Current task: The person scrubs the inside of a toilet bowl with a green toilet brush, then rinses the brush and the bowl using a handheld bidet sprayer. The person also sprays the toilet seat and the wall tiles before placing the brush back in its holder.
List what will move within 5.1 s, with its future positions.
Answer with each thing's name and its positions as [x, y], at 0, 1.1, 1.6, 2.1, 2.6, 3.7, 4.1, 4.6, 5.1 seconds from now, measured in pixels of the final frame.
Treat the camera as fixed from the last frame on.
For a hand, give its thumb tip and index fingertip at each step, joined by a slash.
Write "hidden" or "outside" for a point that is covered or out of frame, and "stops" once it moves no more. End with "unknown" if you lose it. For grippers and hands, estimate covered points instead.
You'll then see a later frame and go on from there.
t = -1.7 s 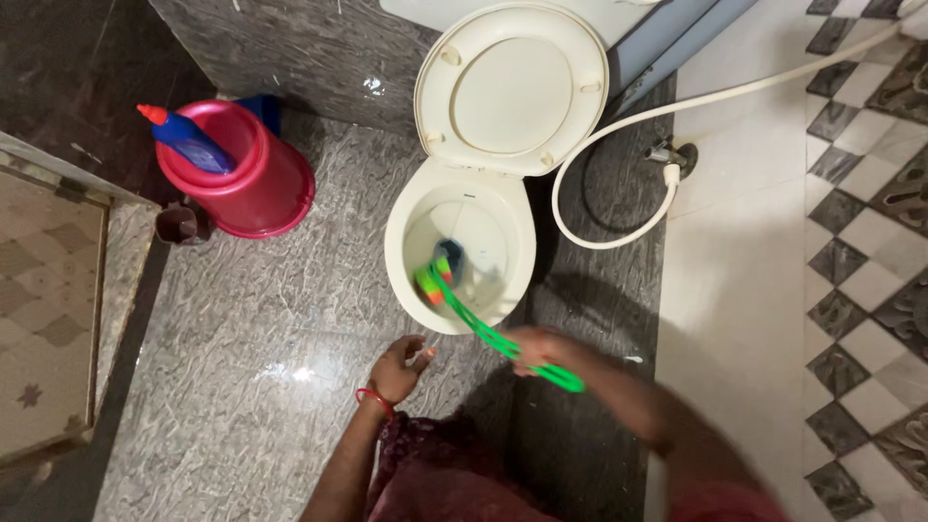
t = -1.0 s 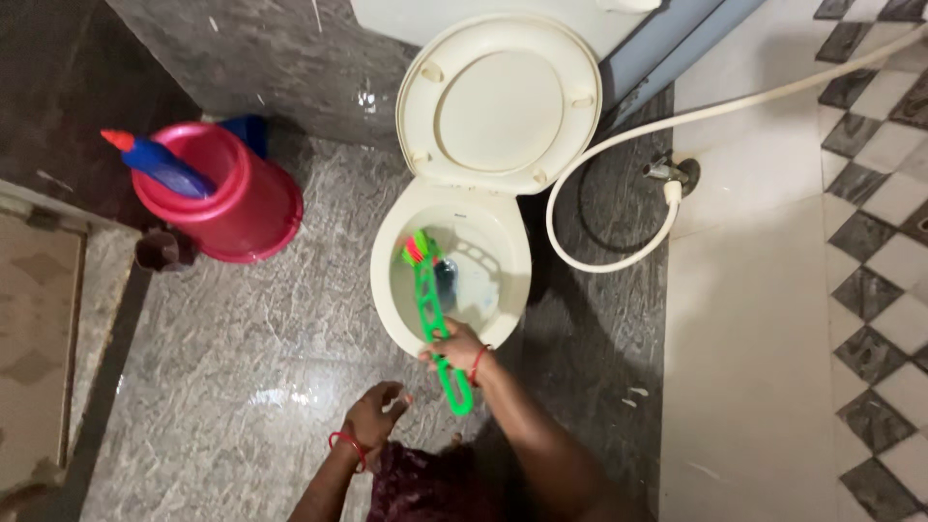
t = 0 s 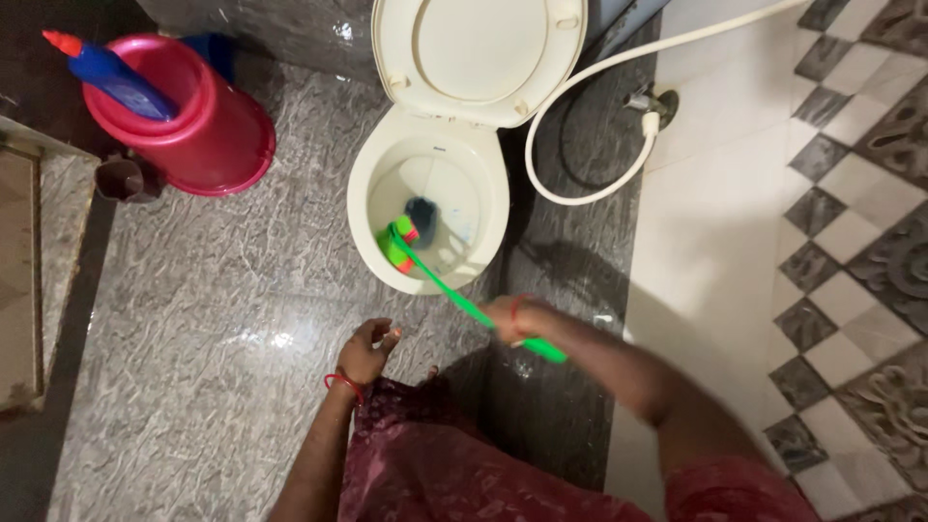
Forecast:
green toilet brush: [461, 300] [471, 233] [457, 236] [451, 252] [463, 243] [446, 241] [479, 257] [467, 232] [498, 255]
right hand: [504, 327]/[478, 305] [495, 245]/[483, 238] [470, 234]/[464, 229] [498, 236]/[499, 233] [490, 265]/[489, 256] [460, 224]/[461, 225] [488, 248]/[483, 249] [444, 231]/[443, 236] [518, 278]/[525, 275]

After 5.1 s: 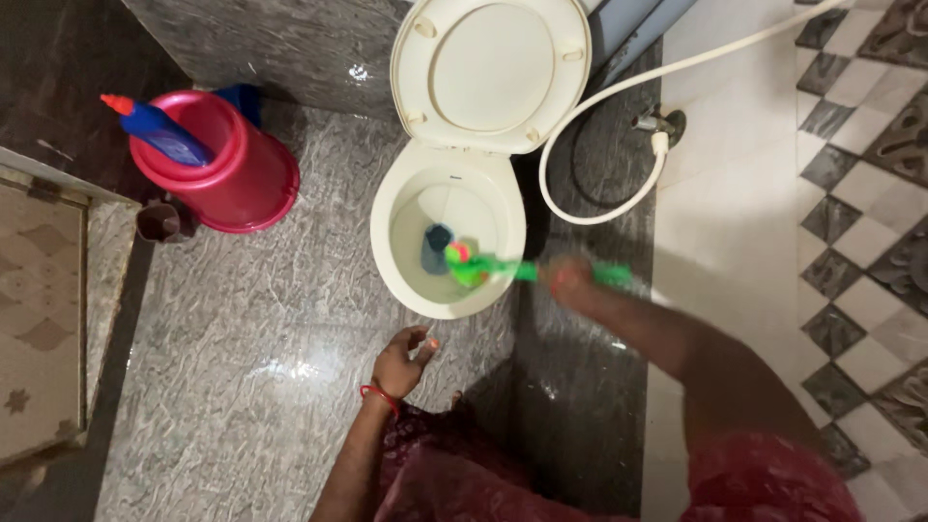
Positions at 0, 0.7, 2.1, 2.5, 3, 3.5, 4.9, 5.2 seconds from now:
green toilet brush: [528, 271] [515, 240] [490, 271] [461, 261] [467, 257] [477, 271] [494, 268] [469, 226]
left hand: [434, 343]/[422, 330] [437, 353]/[424, 339] [433, 356]/[422, 345] [432, 365]/[420, 355] [437, 332]/[426, 321] [420, 342]/[409, 331] [418, 344]/[406, 331] [420, 351]/[407, 340]
right hand: [549, 292]/[556, 290] [543, 238]/[544, 237] [507, 273]/[511, 267] [454, 270]/[461, 272] [471, 252]/[480, 260] [482, 270]/[495, 285] [523, 271]/[527, 276] [479, 237]/[484, 240]

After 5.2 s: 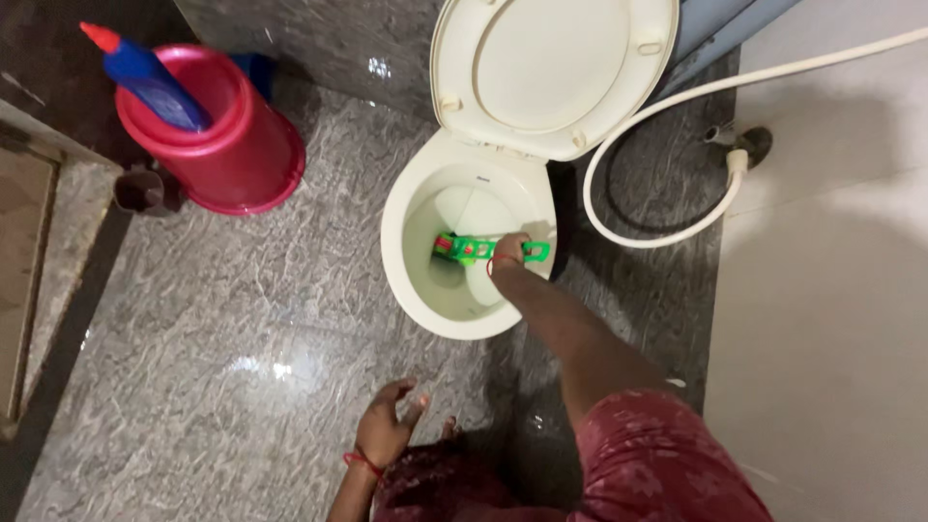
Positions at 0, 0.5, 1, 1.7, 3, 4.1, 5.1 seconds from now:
green toilet brush: [489, 249] [455, 310] [520, 264] [537, 237] [531, 244] [508, 288] [501, 278]
left hand: [423, 395]/[408, 378] [421, 410]/[404, 387] [412, 400]/[398, 374] [382, 374]/[372, 345] [419, 365]/[407, 340] [376, 397]/[361, 370] [416, 441]/[390, 419]
right hand: [498, 263]/[503, 267] [463, 341]/[467, 348] [543, 274]/[537, 270] [496, 278]/[489, 291] [561, 281]/[564, 274] [542, 287]/[541, 274] [525, 289]/[538, 294]

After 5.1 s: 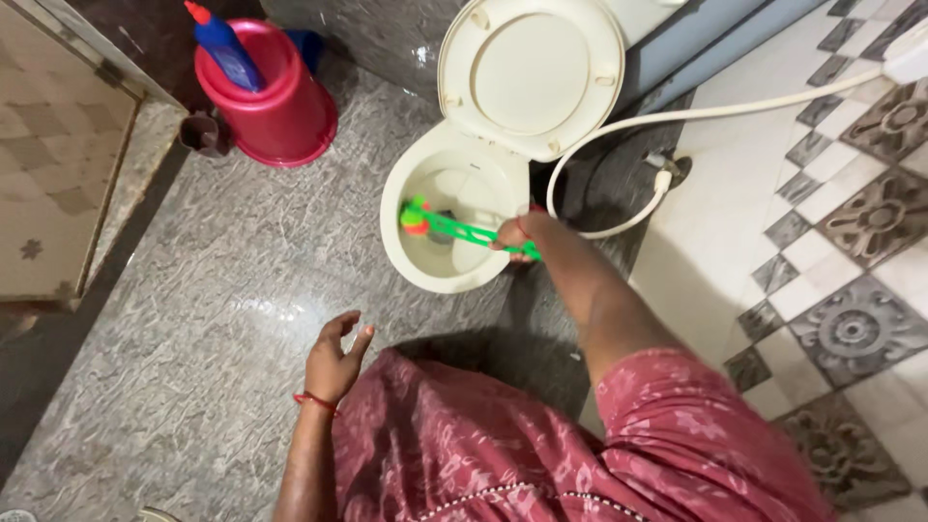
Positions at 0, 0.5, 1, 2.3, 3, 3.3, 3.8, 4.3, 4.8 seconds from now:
green toilet brush: [471, 235] [487, 247] [520, 211] [502, 247] [499, 218] [482, 236] [439, 305] [472, 303] [466, 295]
left hand: [372, 331]/[356, 316] [390, 344]/[372, 327] [393, 340]/[380, 323] [390, 335]/[377, 317] [386, 322]/[374, 305] [390, 315]/[378, 301] [449, 320]/[444, 328] [463, 335]/[471, 327] [455, 330]/[456, 328]
right hand: [489, 247]/[500, 254] [470, 264]/[472, 271] [544, 223]/[540, 210] [540, 271]/[536, 256] [529, 229]/[527, 223] [505, 248]/[508, 240] [434, 344]/[436, 346] [437, 335]/[431, 341] [425, 325]/[420, 335]

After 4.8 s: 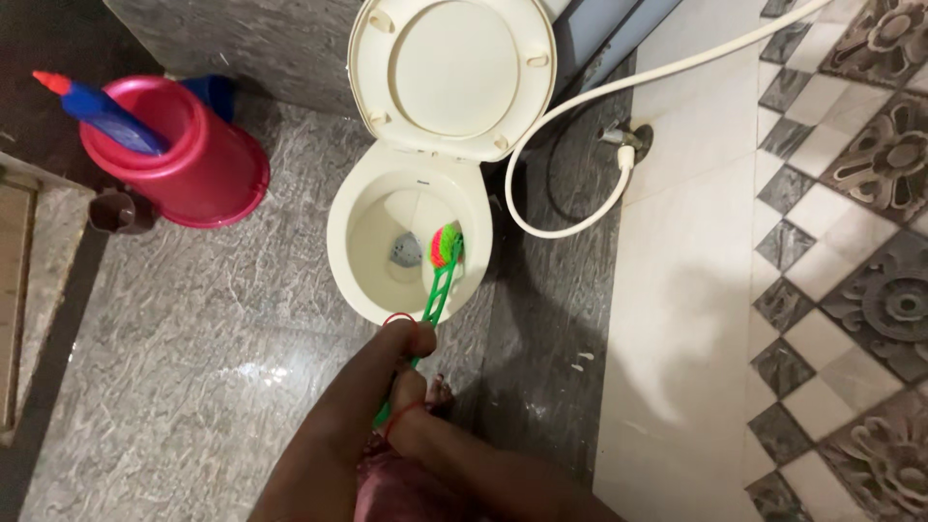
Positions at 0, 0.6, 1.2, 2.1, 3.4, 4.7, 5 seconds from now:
green toilet brush: [431, 315] [426, 326] [396, 286] [383, 281] [407, 313] [472, 245] [398, 273]
left hand: [428, 353]/[430, 349] [427, 373]/[427, 367] [345, 311]/[344, 314] [350, 357]/[345, 356] [335, 352]/[327, 347] [317, 346]/[310, 336] [313, 346]/[306, 334]
right hand: [390, 360]/[386, 373] [390, 377]/[385, 389] [411, 329]/[398, 303] [391, 302]/[387, 294] [440, 346]/[432, 341] [482, 277]/[467, 264] [416, 309]/[407, 288]

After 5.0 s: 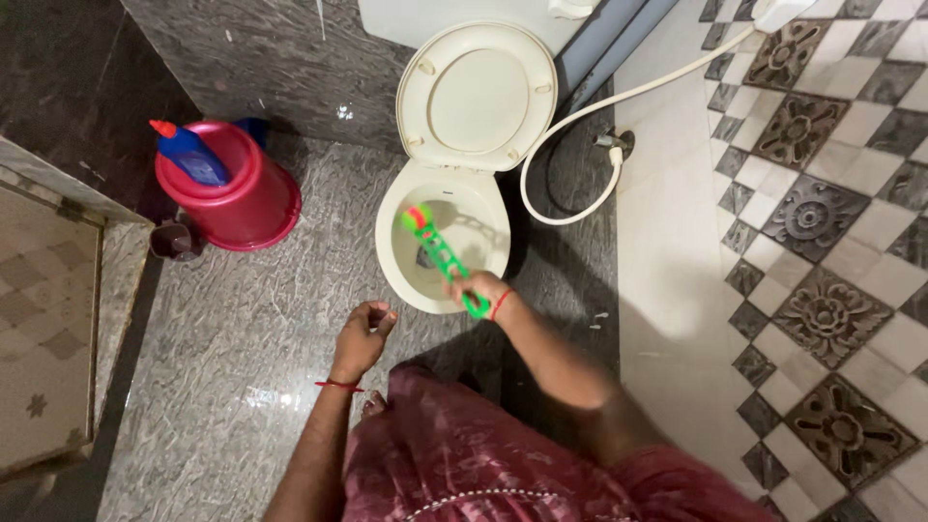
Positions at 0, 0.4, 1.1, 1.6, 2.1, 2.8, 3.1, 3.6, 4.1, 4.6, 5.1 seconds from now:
green toilet brush: [444, 260] [485, 256] [556, 276] [544, 259] [526, 239] [474, 278] [472, 223] [466, 280] [457, 256] [448, 246] [514, 385]
left hand: [390, 316]/[381, 309] [353, 329]/[344, 320] [390, 304]/[381, 295] [399, 320]/[388, 311] [428, 299]/[416, 292] [415, 300]/[403, 296] [406, 303]/[394, 298] [404, 303]/[391, 300] [402, 308]/[390, 305] [409, 319]/[396, 313] [412, 319]/[403, 311]
right hand: [463, 288]/[452, 273] [504, 261]/[485, 246] [602, 326]/[591, 303] [576, 302]/[590, 299] [563, 282]/[566, 281] [531, 325]/[516, 300] [536, 294]/[523, 258] [533, 303]/[523, 284] [520, 288]/[515, 269] [494, 299]/[489, 274] [569, 430]/[551, 398]

